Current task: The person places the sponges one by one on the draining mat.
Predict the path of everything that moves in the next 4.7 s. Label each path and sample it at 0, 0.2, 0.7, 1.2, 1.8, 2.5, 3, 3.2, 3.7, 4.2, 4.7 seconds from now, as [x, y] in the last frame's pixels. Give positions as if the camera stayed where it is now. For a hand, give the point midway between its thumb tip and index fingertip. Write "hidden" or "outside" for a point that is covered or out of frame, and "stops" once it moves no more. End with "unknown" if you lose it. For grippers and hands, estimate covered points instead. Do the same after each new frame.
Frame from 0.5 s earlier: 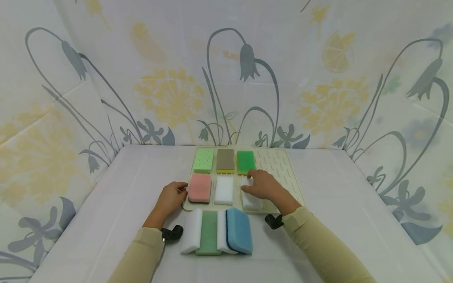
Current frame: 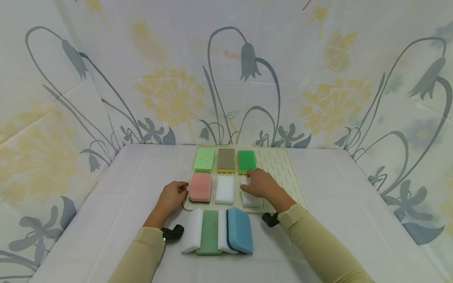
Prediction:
right hand: [246, 181] [245, 180] [244, 181] [244, 181] [247, 183] [244, 194] [240, 205] [239, 209] [235, 217] [235, 218] [239, 218]

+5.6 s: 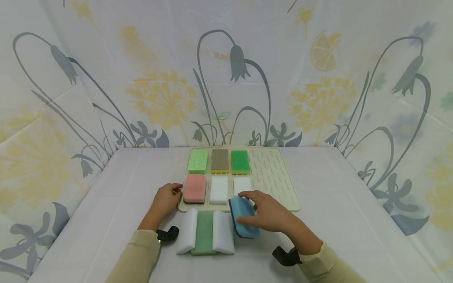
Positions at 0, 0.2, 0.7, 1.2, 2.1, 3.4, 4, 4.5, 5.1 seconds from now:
blue sponge: [244, 217] [246, 213] [250, 199] [256, 187] [258, 170] [260, 160] stops
right hand: [239, 206] [240, 202] [246, 190] [250, 178] [254, 162] [256, 152] stops

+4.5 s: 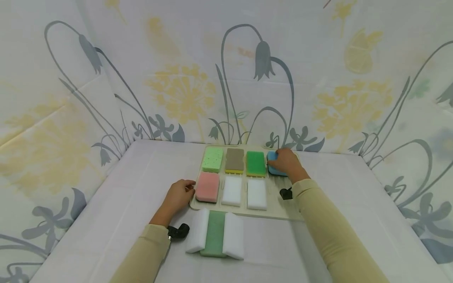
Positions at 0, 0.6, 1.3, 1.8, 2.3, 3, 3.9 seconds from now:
right hand: [274, 156] [274, 155] [266, 162] [256, 171] [245, 185] [232, 209] [227, 222]

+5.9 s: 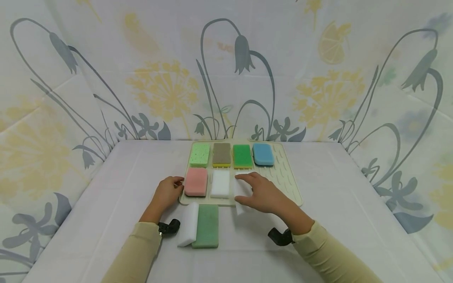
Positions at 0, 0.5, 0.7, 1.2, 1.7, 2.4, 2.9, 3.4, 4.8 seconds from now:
white sponge: [244, 196] [254, 190] [257, 188] [263, 186] [267, 185] stops
right hand: [238, 187] [247, 180] [250, 179] [257, 176] [261, 175] [261, 178] [261, 178] [260, 179] [221, 204]

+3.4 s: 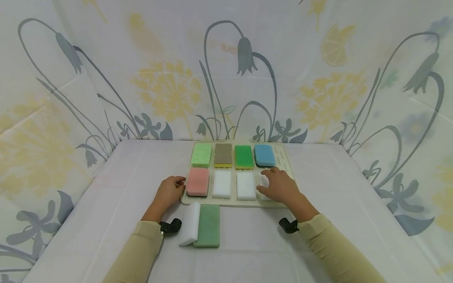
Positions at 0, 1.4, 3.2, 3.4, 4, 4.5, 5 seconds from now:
sage green sponge: [208, 226] [208, 226] [213, 227] [217, 227] [230, 221] [242, 210] [253, 203]
right hand: [262, 179] [222, 204] [206, 219] [209, 219] [223, 211] [234, 200] [244, 192]

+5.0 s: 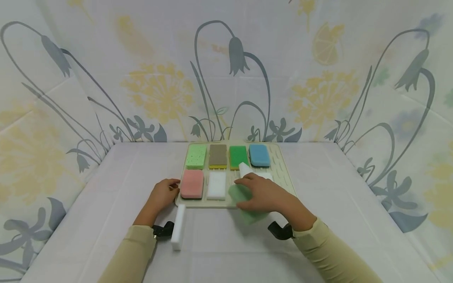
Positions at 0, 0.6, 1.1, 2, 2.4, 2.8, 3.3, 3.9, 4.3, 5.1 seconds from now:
sage green sponge: [248, 204] [256, 190] [266, 175] [275, 163] [278, 157] [279, 156] [279, 155] [277, 155] stops
right hand: [238, 193] [247, 180] [256, 166] [267, 153] [271, 148] [274, 146] [275, 145] [273, 146] [270, 147] [271, 149]

